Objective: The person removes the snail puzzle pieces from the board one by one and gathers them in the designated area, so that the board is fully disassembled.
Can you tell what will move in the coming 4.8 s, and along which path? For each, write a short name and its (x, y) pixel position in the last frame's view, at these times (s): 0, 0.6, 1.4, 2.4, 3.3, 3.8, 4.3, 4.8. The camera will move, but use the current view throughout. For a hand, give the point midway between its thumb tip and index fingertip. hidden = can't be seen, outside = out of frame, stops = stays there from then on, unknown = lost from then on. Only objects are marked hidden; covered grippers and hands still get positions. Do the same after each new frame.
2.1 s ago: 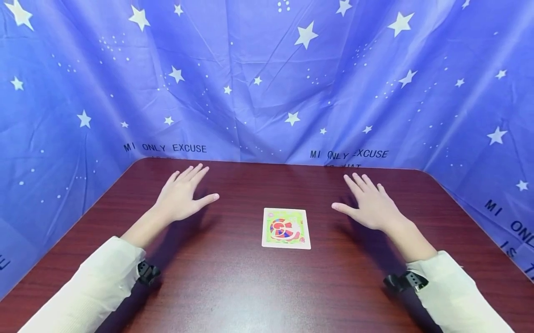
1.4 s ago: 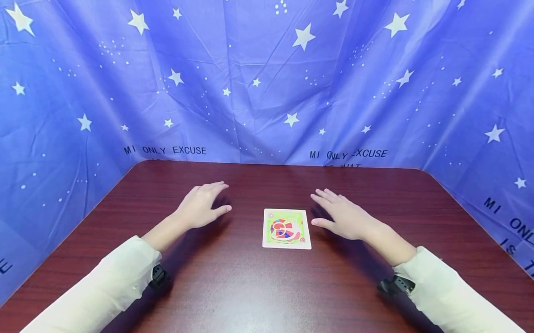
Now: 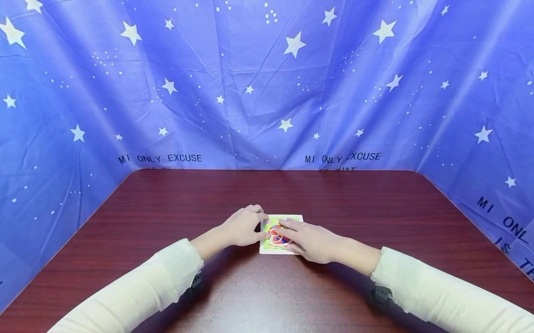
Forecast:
green and pink corner puzzle piece: (269, 222) (269, 222) (270, 222) (271, 222) (269, 222) (268, 222) (269, 221) (258, 221)
left hand: (272, 230) (272, 231) (272, 224) (272, 221) (273, 224) (274, 225) (274, 220) (258, 218)

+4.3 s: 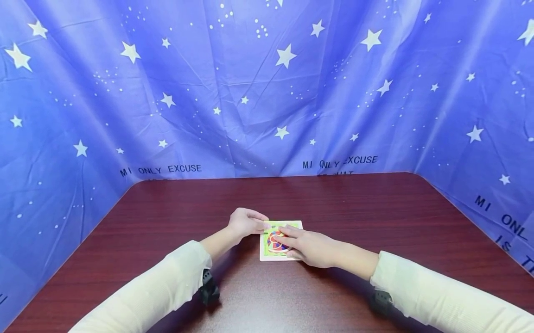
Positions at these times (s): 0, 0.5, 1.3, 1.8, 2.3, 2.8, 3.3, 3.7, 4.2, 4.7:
green and pink corner puzzle piece: (267, 227) (256, 227) (222, 228) (209, 228) (206, 227) (204, 226) (201, 227) (202, 227) (205, 223) (207, 223)
left hand: (272, 225) (257, 223) (225, 224) (211, 225) (208, 224) (206, 223) (203, 225) (205, 225) (206, 222) (207, 221)

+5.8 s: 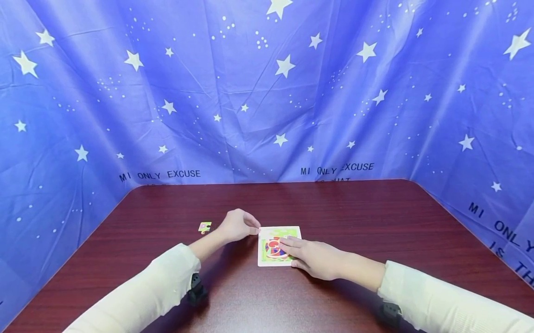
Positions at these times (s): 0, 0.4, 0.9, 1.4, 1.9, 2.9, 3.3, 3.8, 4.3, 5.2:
green edge puzzle piece with two tabs: (279, 233) (279, 233) (279, 233) (279, 233) (279, 229) (257, 228) (243, 226) (230, 227) stops
left hand: (263, 231) (276, 235) (277, 234) (278, 233) (277, 230) (255, 227) (241, 224) (227, 226) stops

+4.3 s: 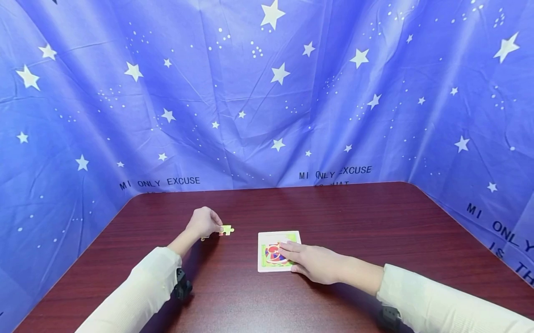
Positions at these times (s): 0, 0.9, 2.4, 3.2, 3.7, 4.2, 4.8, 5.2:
left hand: (224, 230) (223, 232) (224, 232) (257, 231) (278, 249) (279, 251) (284, 242) (290, 240)

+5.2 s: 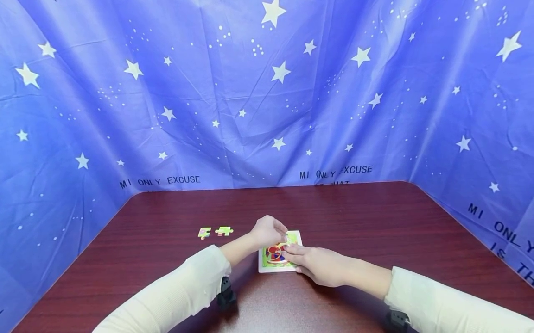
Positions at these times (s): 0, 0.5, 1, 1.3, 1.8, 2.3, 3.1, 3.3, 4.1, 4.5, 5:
green corner puzzle piece: (292, 238) (292, 237) (292, 237) (292, 238) (292, 236) (292, 236) (266, 229) (257, 229) (248, 229) stops
left hand: (291, 239) (289, 236) (291, 237) (291, 239) (292, 235) (292, 233) (266, 226) (258, 225) (249, 227) stops

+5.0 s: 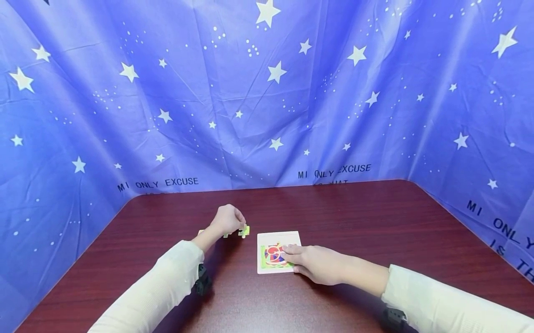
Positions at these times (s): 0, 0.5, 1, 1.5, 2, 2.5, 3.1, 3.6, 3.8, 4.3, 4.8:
left hand: (249, 228) (270, 243) (274, 253) (274, 252) (273, 253) (273, 252) (269, 253) (266, 254) (265, 255) (266, 255) (266, 249)

